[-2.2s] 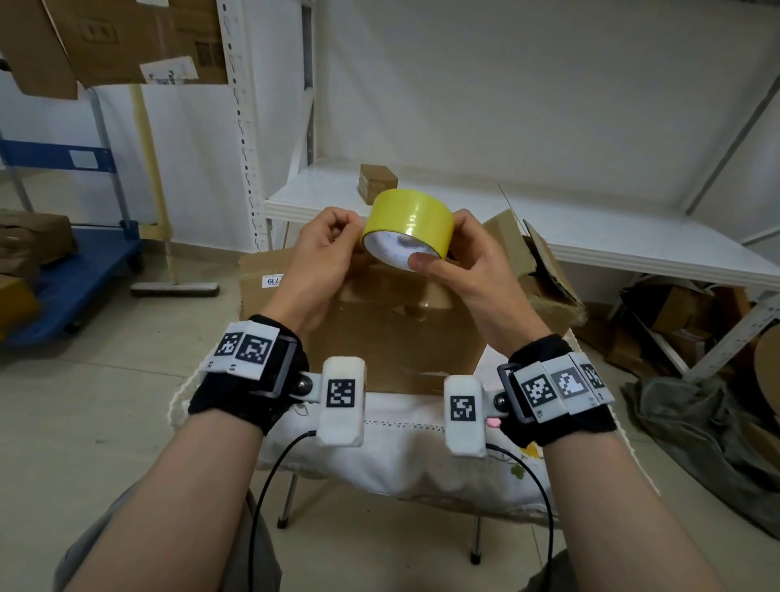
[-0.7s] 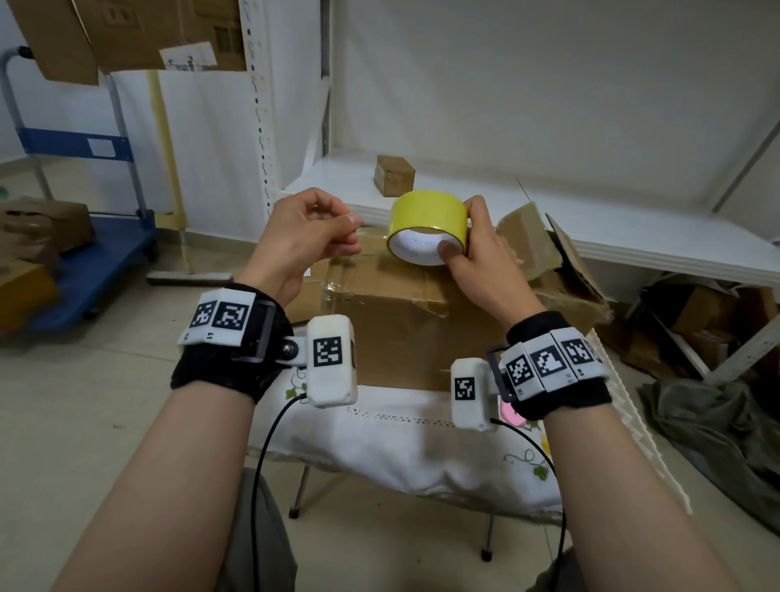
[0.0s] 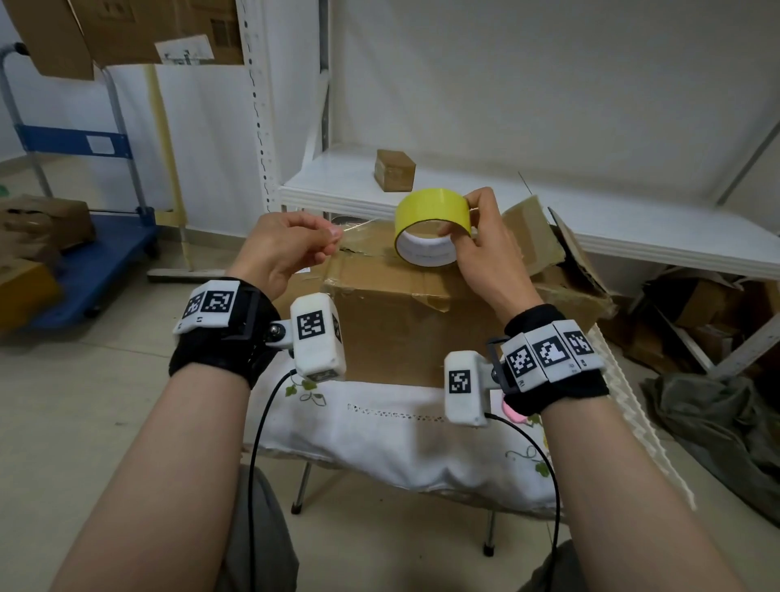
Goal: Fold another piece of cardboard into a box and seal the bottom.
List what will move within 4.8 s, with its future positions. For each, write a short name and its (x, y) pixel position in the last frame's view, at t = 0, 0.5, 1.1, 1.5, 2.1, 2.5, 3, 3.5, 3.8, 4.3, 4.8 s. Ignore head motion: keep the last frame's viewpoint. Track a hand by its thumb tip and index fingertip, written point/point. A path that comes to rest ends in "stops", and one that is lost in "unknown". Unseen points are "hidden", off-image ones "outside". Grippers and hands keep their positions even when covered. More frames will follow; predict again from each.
yellow tape roll: (433, 226) (430, 231) (430, 231) (428, 232) (428, 233) (429, 233) (440, 229) (502, 232) (496, 232) (491, 233) (473, 229)
left hand: (339, 237)/(336, 233) (335, 244)/(334, 238) (338, 245)/(338, 240) (338, 247)/(346, 247) (339, 257)/(346, 262) (341, 205)/(361, 190) (372, 233)/(378, 216) (376, 232)/(393, 230) (392, 240)/(392, 225) (413, 245)/(420, 234) (426, 220)/(427, 217)
right hand: (458, 225)/(458, 215) (442, 238)/(446, 208) (449, 227)/(444, 202) (446, 234)/(442, 198) (447, 240)/(441, 200) (448, 242)/(440, 200) (474, 234)/(452, 192) (533, 233)/(517, 199) (522, 234)/(511, 203) (521, 227)/(506, 206) (496, 235)/(491, 210)

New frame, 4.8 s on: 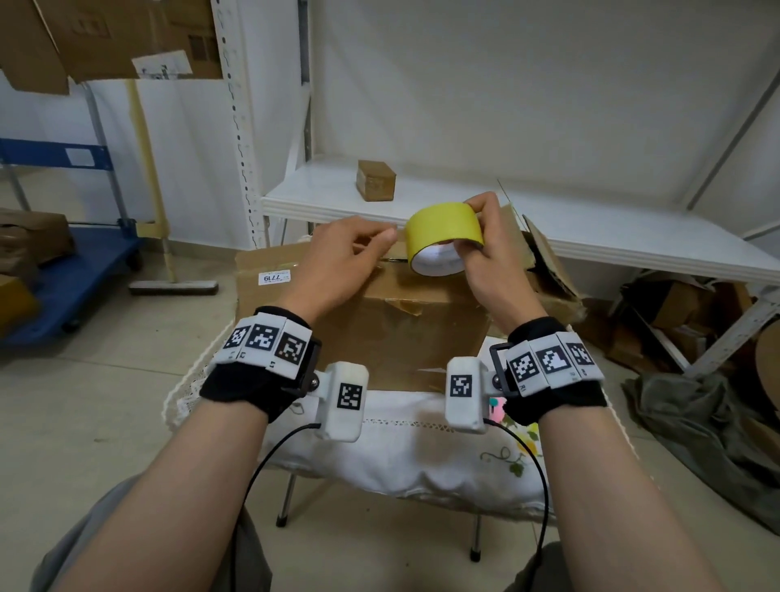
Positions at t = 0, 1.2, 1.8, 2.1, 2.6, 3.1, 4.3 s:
yellow tape roll: (442, 238) (420, 231) (416, 234) (424, 230) (419, 239) (418, 232) (419, 230)
left hand: (396, 230)/(398, 227) (400, 226)/(399, 212) (401, 231)/(381, 222) (403, 237)/(392, 224) (397, 240)/(408, 206) (401, 235)/(404, 225) (390, 218)/(379, 202)
right hand: (465, 243)/(459, 219) (410, 232)/(419, 216) (417, 241)/(417, 219) (415, 241)/(423, 217) (407, 249)/(414, 225) (413, 240)/(414, 216) (427, 238)/(431, 224)

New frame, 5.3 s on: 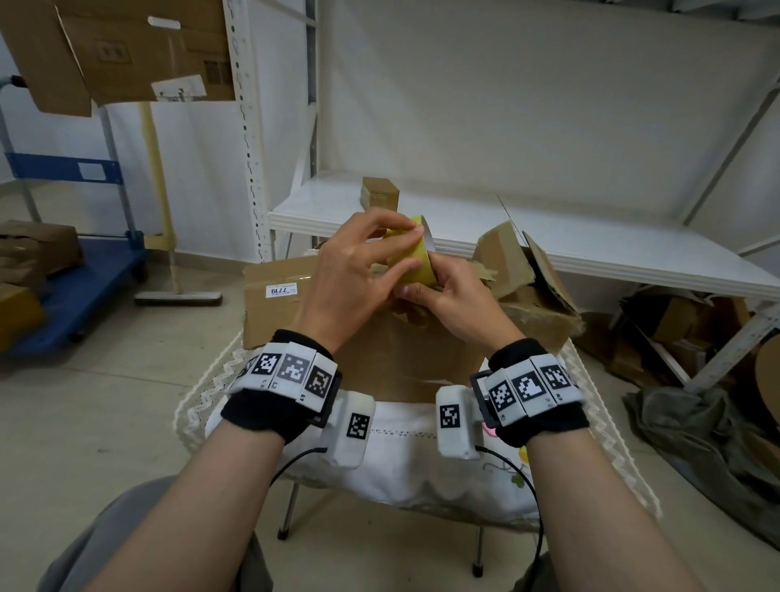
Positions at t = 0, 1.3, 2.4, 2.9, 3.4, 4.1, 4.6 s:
yellow tape roll: (413, 253) (424, 262) (423, 265) stops
left hand: (414, 258)/(417, 229) (414, 275)/(423, 235) (421, 270)/(415, 227) (425, 278)/(400, 241) stops
right hand: (398, 284)/(392, 272) (422, 255)/(418, 274) (435, 256)/(435, 269) (423, 260)/(415, 297) stops

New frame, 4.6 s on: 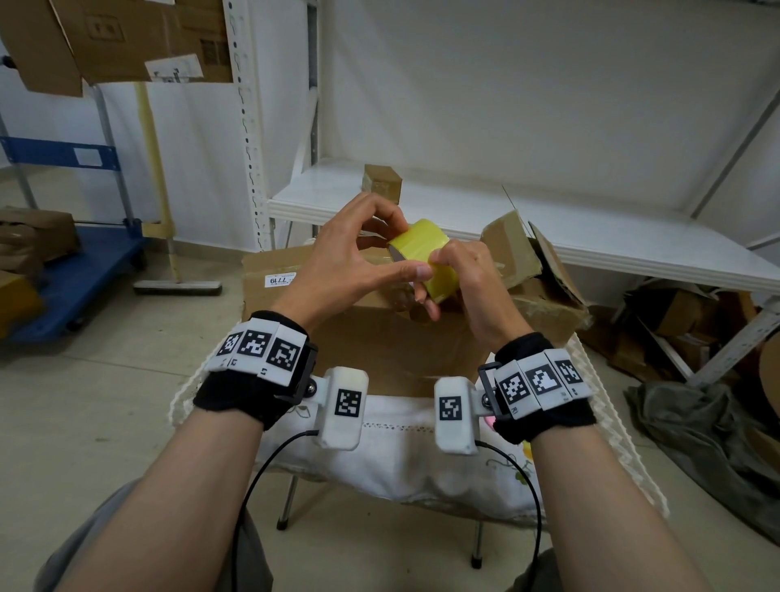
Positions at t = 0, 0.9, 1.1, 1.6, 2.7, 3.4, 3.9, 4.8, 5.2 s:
left hand: (430, 267)/(404, 227) (402, 236)/(404, 218) (400, 235)/(398, 220) (406, 241)/(401, 231) (390, 241)/(392, 237) (394, 236)/(390, 234) (387, 238)/(385, 244) (391, 242)/(388, 244) (410, 233)/(409, 210)
right hand: (431, 247)/(425, 284) (428, 233)/(414, 239) (428, 236)/(417, 241) (432, 245)/(419, 245) (426, 251)/(414, 256) (428, 249)/(419, 253) (427, 249)/(418, 254) (430, 250)/(420, 256) (443, 245)/(432, 244)

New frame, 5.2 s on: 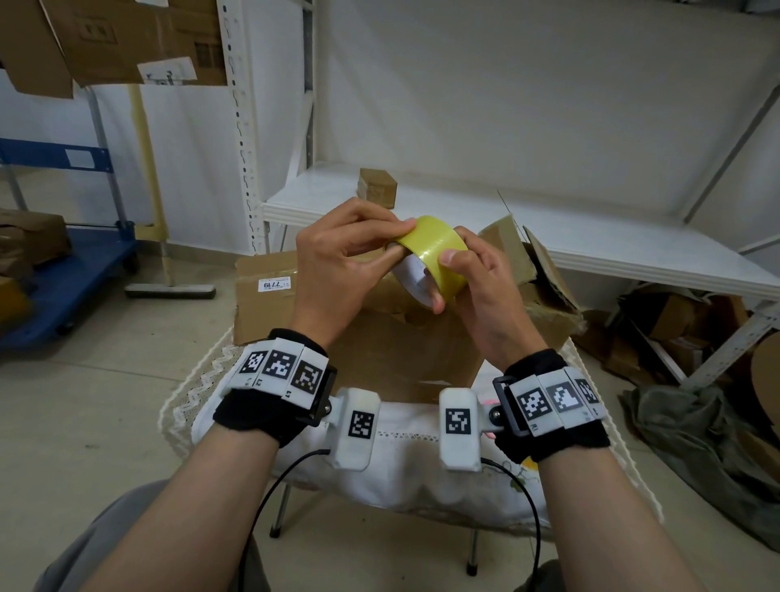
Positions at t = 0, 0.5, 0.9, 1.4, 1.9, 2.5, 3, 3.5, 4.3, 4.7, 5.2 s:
left hand: (403, 239)/(403, 215) (399, 235)/(394, 224) (394, 244)/(395, 233) (388, 244)/(393, 233) (389, 244)/(392, 226) (396, 236)/(392, 229) (394, 240)/(394, 234) (383, 243)/(390, 237) (382, 239)/(386, 237) (391, 245)/(389, 227) (384, 250)/(387, 231)

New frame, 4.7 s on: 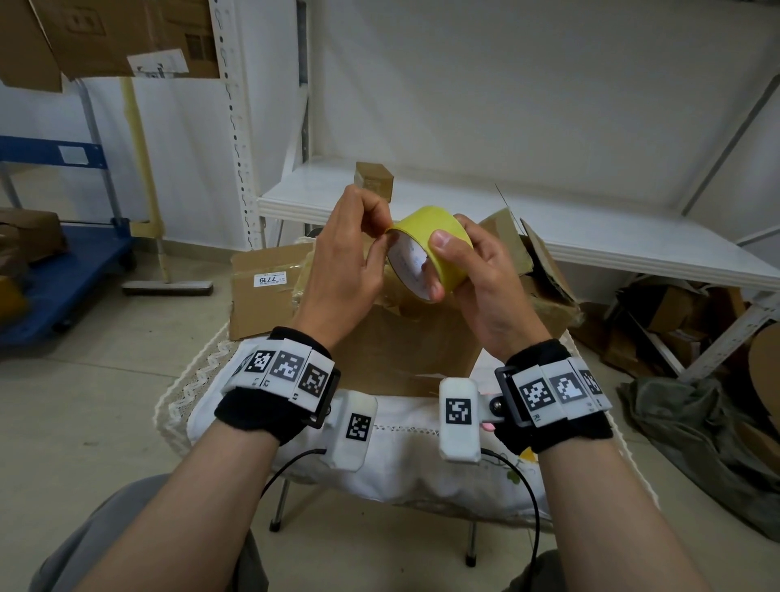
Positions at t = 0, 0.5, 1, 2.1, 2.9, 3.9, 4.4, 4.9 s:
left hand: (385, 237)/(382, 219) (378, 242)/(381, 223) (384, 238)/(381, 218) (375, 236)/(371, 215) (378, 230)/(370, 208) (376, 235)/(386, 204) (396, 238)/(396, 216) (394, 251)/(393, 239)
right hand: (431, 238)/(421, 237) (426, 239)/(418, 238) (423, 239)/(416, 239) (419, 241)/(409, 236) (418, 234)/(408, 234) (422, 236)/(410, 235) (424, 254)/(421, 239) (436, 262)/(424, 243)

